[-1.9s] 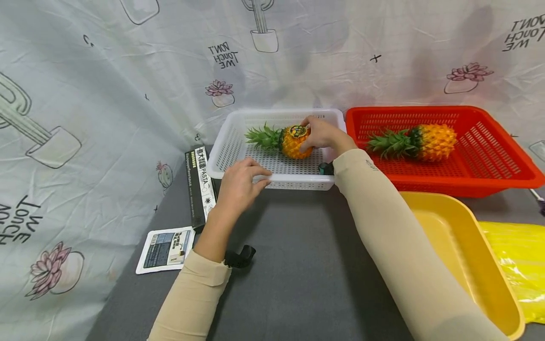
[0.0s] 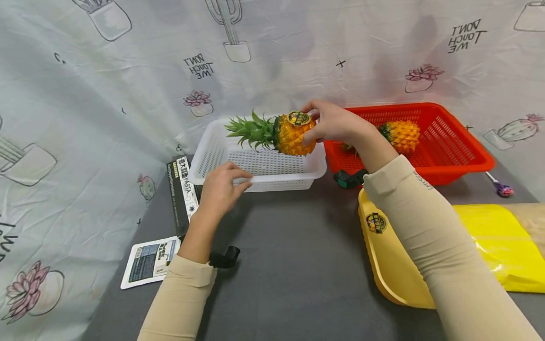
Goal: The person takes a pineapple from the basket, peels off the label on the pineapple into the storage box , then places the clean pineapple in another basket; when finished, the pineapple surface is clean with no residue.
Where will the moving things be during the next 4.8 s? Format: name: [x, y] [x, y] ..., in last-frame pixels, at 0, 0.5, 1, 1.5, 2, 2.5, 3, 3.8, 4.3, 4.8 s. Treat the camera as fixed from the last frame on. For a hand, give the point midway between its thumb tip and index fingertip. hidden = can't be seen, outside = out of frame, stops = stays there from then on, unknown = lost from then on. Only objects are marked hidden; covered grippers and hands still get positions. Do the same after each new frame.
small pineapple with green crown: [285, 134] [295, 144] [301, 157] [308, 178] [314, 200] [306, 212] [303, 220] [302, 226] stops
left hand: [249, 180] [248, 180] [248, 180] [242, 182] [248, 180] [248, 180] [247, 180] [250, 181] [284, 200] [303, 220]
right hand: [300, 126] [311, 136] [319, 150] [330, 171] [334, 194] [323, 204] [317, 212] [316, 221] stops

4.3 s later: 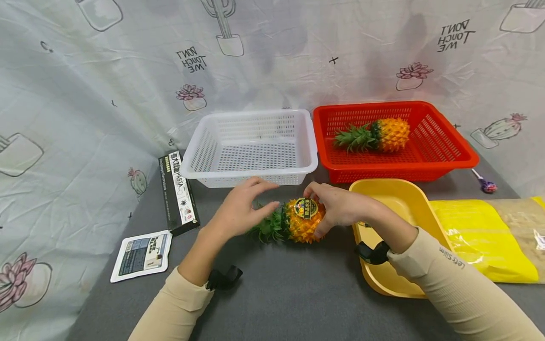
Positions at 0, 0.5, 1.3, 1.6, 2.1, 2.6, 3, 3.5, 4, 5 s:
round black and yellow label: [306, 208] [306, 208] [307, 213] [309, 214] [311, 218] [311, 216] [314, 213] [332, 211] [358, 211] [391, 215]
left hand: [276, 195] [295, 215] [298, 218] [298, 219] [300, 222] [300, 222] [298, 222] stops
right hand: [308, 217] [308, 219] [308, 203] [307, 207] [310, 210] [311, 207] [314, 202] [331, 200] [357, 200] [389, 206]

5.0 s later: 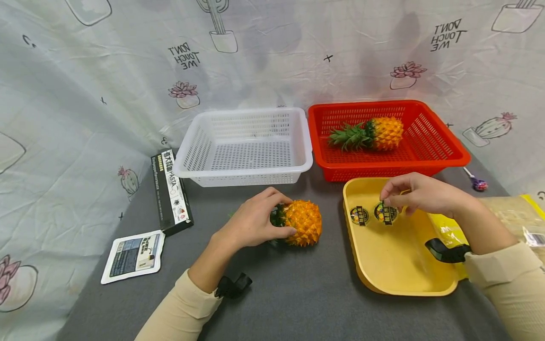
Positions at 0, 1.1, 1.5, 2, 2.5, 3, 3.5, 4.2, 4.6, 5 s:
right hand: [384, 204] [389, 207] [386, 203] [365, 197] [332, 195] [307, 207] [302, 206] [296, 219] stops

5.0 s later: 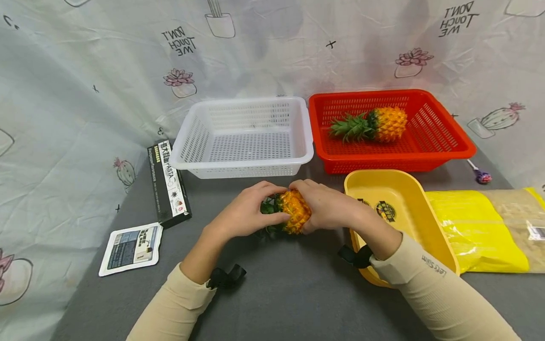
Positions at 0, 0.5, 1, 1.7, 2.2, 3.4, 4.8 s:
small pineapple with green crown: [288, 210] [285, 213] [293, 208] [318, 187] [356, 151] [395, 127] [380, 140]
left hand: [286, 205] [272, 194] [236, 165] stops
right hand: [293, 211] [294, 212] [305, 207] [331, 186] [366, 151] [409, 123] [392, 139]

